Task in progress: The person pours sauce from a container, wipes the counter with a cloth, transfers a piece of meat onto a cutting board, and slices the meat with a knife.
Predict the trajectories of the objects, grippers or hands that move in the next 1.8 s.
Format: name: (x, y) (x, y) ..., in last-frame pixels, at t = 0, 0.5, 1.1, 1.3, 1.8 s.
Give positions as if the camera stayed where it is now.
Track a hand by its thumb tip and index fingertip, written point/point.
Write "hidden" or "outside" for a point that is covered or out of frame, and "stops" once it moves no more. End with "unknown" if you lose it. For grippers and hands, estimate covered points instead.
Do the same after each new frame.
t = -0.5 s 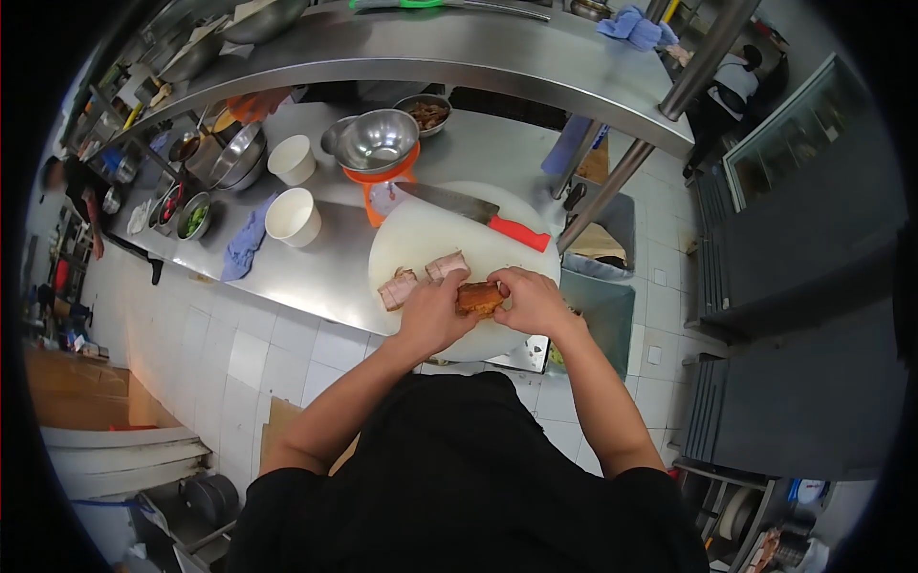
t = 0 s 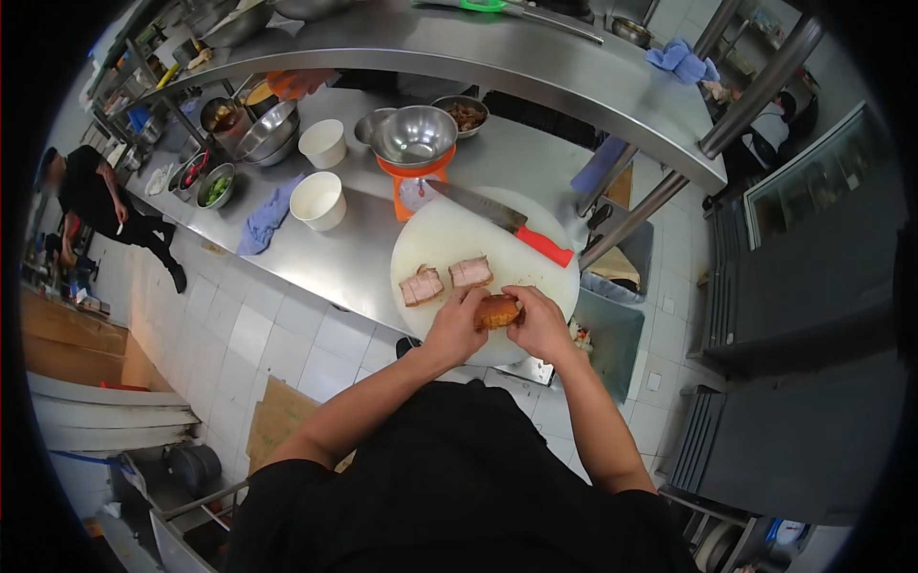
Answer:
browned pork belly piece: (496, 311) (473, 267) (436, 262) (419, 279) (422, 281)
left hand: (483, 326)/(485, 288) (458, 286)/(460, 237) (426, 287)/(419, 231) (410, 301)/(399, 252) (405, 310)/(397, 277)
right hand: (514, 320)/(507, 284) (490, 282)/(487, 241) (454, 278)/(458, 235) (437, 289)/(439, 250) (432, 299)/(438, 256)

